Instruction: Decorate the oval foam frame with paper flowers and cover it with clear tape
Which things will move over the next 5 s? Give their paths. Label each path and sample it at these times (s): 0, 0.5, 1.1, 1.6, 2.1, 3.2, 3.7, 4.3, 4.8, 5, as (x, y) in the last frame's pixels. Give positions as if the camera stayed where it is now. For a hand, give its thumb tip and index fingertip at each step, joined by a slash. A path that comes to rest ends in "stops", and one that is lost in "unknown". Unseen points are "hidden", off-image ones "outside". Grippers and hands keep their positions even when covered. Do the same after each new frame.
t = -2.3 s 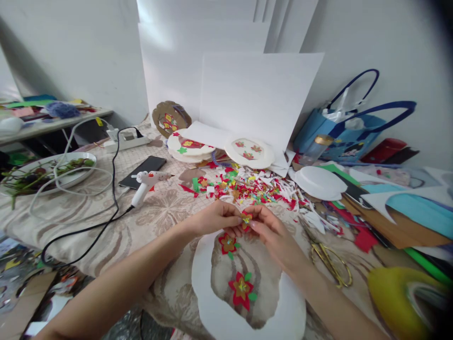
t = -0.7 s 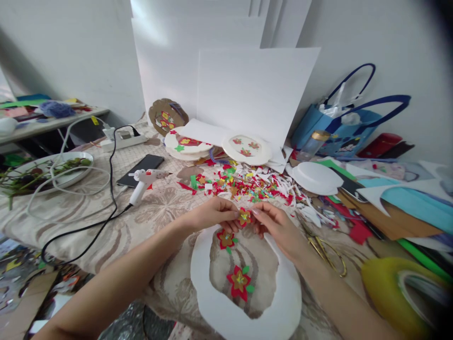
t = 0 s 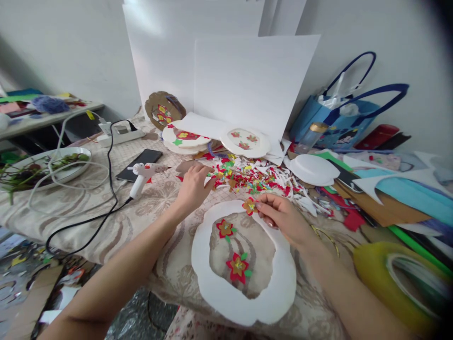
small red and brown paper flower: (250, 206) (277, 219) (264, 231) (262, 223) (260, 220) (263, 224) (260, 232) stops
left hand: (213, 179)/(216, 174) (217, 183)/(218, 182) (232, 200)/(233, 201) (262, 220)/(253, 228) (261, 218)/(252, 224) (261, 225)/(251, 231) (251, 228)/(247, 234) stops
right hand: (256, 204)/(257, 209) (284, 218)/(286, 220) (268, 228)/(271, 233) (265, 217)/(268, 224) (266, 223)/(269, 230) (270, 226)/(273, 233) (270, 237)/(272, 243) (269, 237)/(272, 243) stops

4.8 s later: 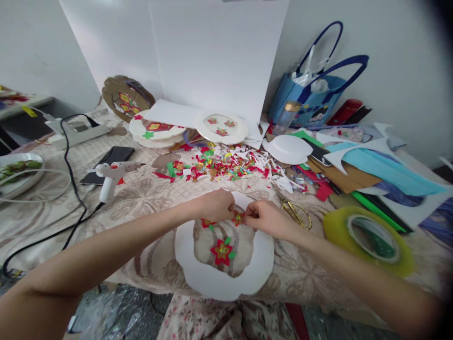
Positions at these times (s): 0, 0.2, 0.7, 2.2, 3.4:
left hand: (231, 215)/(225, 220) (231, 215)/(225, 220) (232, 215)/(225, 220) (220, 222)/(234, 222) (182, 181)/(189, 185)
right hand: (247, 220)/(250, 225) (246, 219)/(250, 225) (247, 218)/(249, 224) (259, 228)/(247, 229) (266, 179)/(253, 175)

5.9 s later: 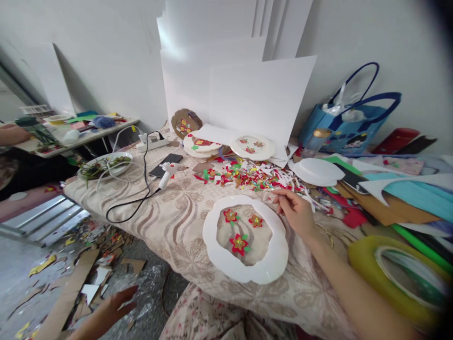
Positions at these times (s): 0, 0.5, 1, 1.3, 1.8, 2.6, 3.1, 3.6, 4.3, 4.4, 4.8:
left hand: (146, 293)/(144, 297) (147, 257)/(149, 240) (228, 215)/(232, 217) (230, 214)/(232, 217) (232, 213)/(234, 216) (230, 210)/(232, 212) stops
right hand: (279, 196)/(272, 193) (278, 198)/(271, 194) (276, 200)/(268, 196) (276, 201)/(267, 196) (276, 202)/(267, 197) (254, 212)/(243, 210) (237, 215)/(234, 218) stops

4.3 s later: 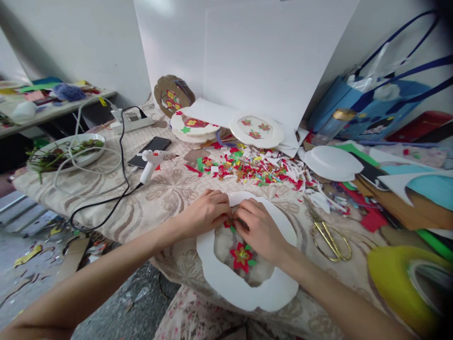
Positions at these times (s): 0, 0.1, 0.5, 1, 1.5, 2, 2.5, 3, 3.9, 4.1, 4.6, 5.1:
left hand: (228, 216)/(228, 219) (228, 216)/(228, 219) (229, 215)/(231, 218) (228, 216)/(230, 218) (229, 217)/(231, 220) (227, 217)/(229, 220) (224, 215)/(226, 219) (198, 199)/(204, 197) (188, 202)/(193, 193) (208, 192)/(213, 190) (226, 160)/(230, 137) (213, 157)/(215, 151)
right hand: (238, 219)/(236, 225) (238, 219)/(236, 226) (238, 218)/(235, 224) (236, 218)/(234, 223) (236, 218)/(234, 224) (238, 221)/(236, 226) (243, 220)/(237, 223) (260, 208)/(249, 204) (288, 187)/(281, 182) (289, 186)/(283, 181) (286, 189)/(279, 185) (287, 187)/(282, 182)

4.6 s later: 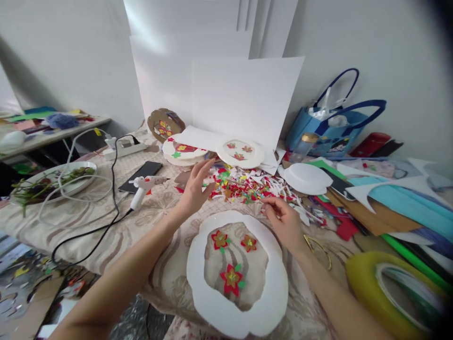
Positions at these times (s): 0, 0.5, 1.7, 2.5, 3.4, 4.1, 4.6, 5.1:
small green paper leaf: hidden (191, 186) hidden hidden hidden hidden (189, 179) (190, 168)
left hand: (213, 183)/(215, 163) (202, 180)/(203, 174) (200, 182)/(202, 181) (191, 181)/(195, 181) (197, 192)/(206, 188) (193, 193)/(197, 194) (195, 191)/(197, 199) (189, 174)/(189, 179)
right hand: (267, 207)/(262, 203) (268, 205)/(264, 200) (273, 202)/(269, 197) (273, 203)/(271, 199) (271, 207)/(269, 203) stops

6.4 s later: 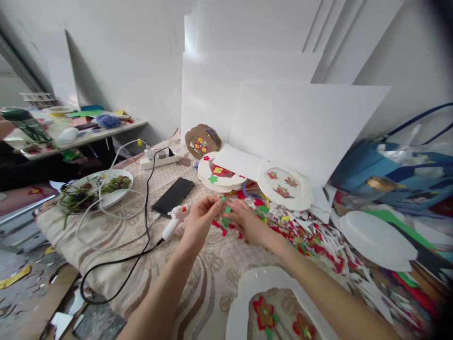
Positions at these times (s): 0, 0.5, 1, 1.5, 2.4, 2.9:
small green paper leaf: (223, 199) (224, 200) (225, 201) (232, 204) (234, 205) (236, 211)
left hand: (223, 201)/(223, 204) (224, 202)/(223, 205) (226, 203)/(225, 207) (233, 207)/(231, 211) (236, 209)/(233, 212) (238, 211)/(235, 215)
right hand: (239, 222)/(225, 220) (245, 219)/(234, 213) (257, 213)/(246, 211) (266, 223)/(253, 220) (275, 217)/(262, 209) (270, 221)/(255, 211)

